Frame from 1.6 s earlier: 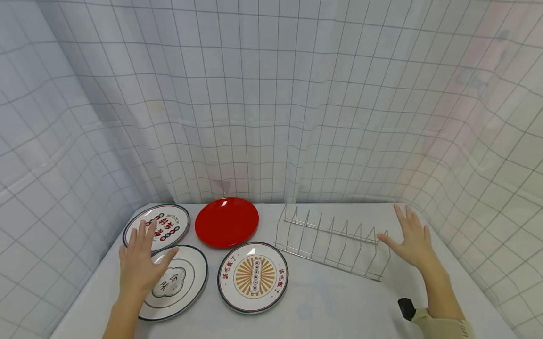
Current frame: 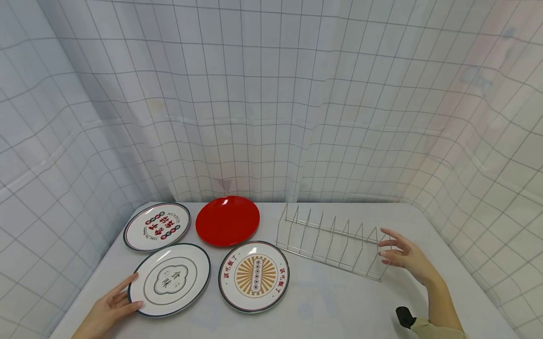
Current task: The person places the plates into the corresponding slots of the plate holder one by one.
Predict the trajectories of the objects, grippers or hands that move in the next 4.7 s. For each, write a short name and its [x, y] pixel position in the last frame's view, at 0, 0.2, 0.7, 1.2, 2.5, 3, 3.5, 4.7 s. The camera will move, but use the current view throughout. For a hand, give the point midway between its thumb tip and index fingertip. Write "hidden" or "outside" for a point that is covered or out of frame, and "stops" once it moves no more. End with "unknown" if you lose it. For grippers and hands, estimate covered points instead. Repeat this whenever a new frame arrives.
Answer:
white plate with black flower outline: [170, 280] [171, 279] [170, 276] [171, 274] [259, 200] [314, 203] [348, 213] [368, 233]
left hand: [131, 286] [134, 285] [132, 277] [128, 275] [226, 194] [286, 192] [324, 199] [367, 224]

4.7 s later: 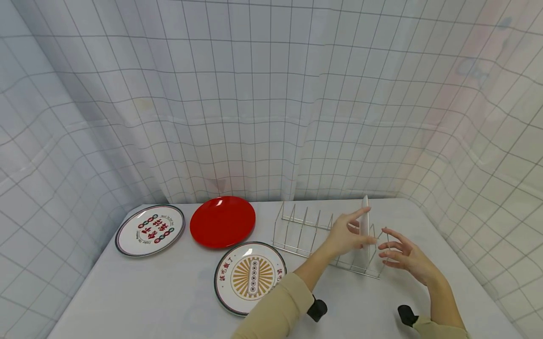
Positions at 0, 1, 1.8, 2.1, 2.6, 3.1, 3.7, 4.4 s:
white plate with orange sunburst: [250, 278] [250, 278] [250, 278] [250, 278] [250, 278] [250, 277] [252, 274] [241, 262]
left hand: [365, 222] [355, 232] [255, 250] [218, 253] [208, 264] [217, 270] [220, 268] [209, 253]

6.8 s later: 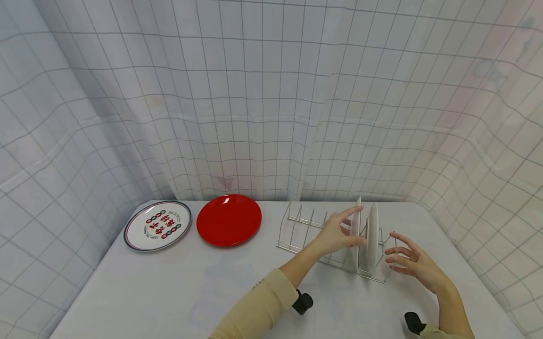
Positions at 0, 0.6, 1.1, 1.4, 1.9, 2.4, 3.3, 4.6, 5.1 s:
left hand: [356, 224] [353, 225] [284, 210] [225, 212] [149, 230] [119, 244] [132, 241] [132, 240] [130, 229]

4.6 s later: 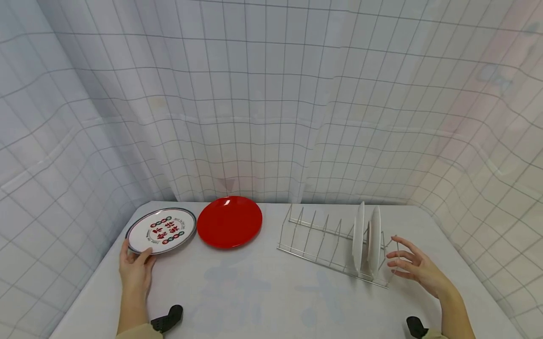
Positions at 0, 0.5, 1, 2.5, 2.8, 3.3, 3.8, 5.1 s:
white plate with red characters: [161, 232] [157, 222] [199, 198] [339, 219] [344, 221] [343, 234] stops
left hand: [131, 241] [130, 230] [170, 204] [323, 210] [333, 214] [341, 227] [327, 220] [196, 228]

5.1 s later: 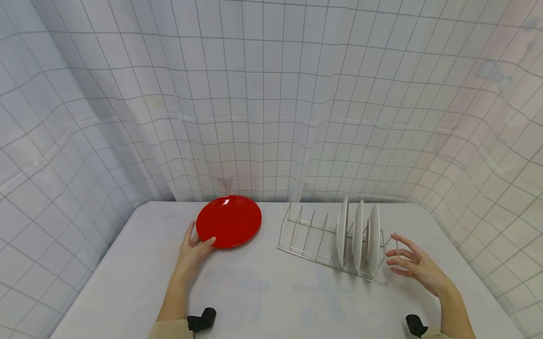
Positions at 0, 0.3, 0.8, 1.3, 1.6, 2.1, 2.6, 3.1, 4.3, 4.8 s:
red plate: [228, 222] [229, 222] [230, 219] [230, 218] [231, 218] [255, 189] [307, 197] [325, 210] [330, 224] [329, 224]
left hand: [195, 229] [200, 229] [204, 228] [203, 220] [204, 216] [232, 192] [286, 198] [313, 210] [318, 227] [288, 231]

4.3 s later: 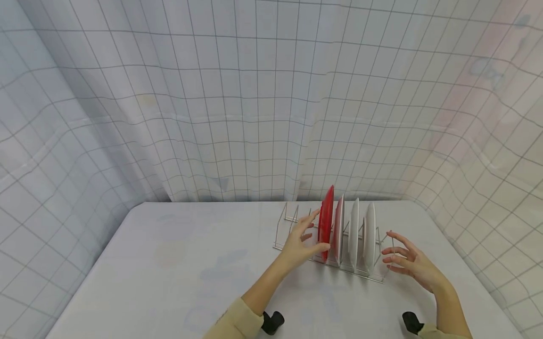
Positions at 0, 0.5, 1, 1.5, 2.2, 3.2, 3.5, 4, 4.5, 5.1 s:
white plate with black flower outline: [370, 238] [370, 238] [370, 238] [357, 247] [350, 250] [349, 249] [349, 249] [333, 249] [308, 243] [285, 238]
white plate with orange sunburst: [354, 234] [354, 234] [354, 234] [342, 239] [334, 239] [334, 238] [334, 239] [321, 231] [301, 216] [284, 208]
white plate with red characters: [339, 231] [339, 231] [339, 231] [327, 231] [321, 228] [320, 228] [321, 228] [309, 219] [297, 203] [282, 196]
red plate: [326, 223] [325, 223] [325, 223] [314, 219] [309, 215] [308, 215] [309, 215] [301, 203] [294, 190] [280, 184]
wire plate rack: [332, 246] [332, 246] [331, 245] [326, 254] [321, 258] [320, 258] [320, 258] [312, 250] [301, 251] [284, 249]
left hand: [314, 226] [284, 231] [281, 232] [270, 218] [275, 223] [349, 278] [351, 279] [325, 271] [293, 262] [266, 255]
right hand: [380, 244] [385, 240] [380, 236] [370, 252] [363, 252] [361, 251] [360, 252] [346, 257] [317, 257] [292, 254]

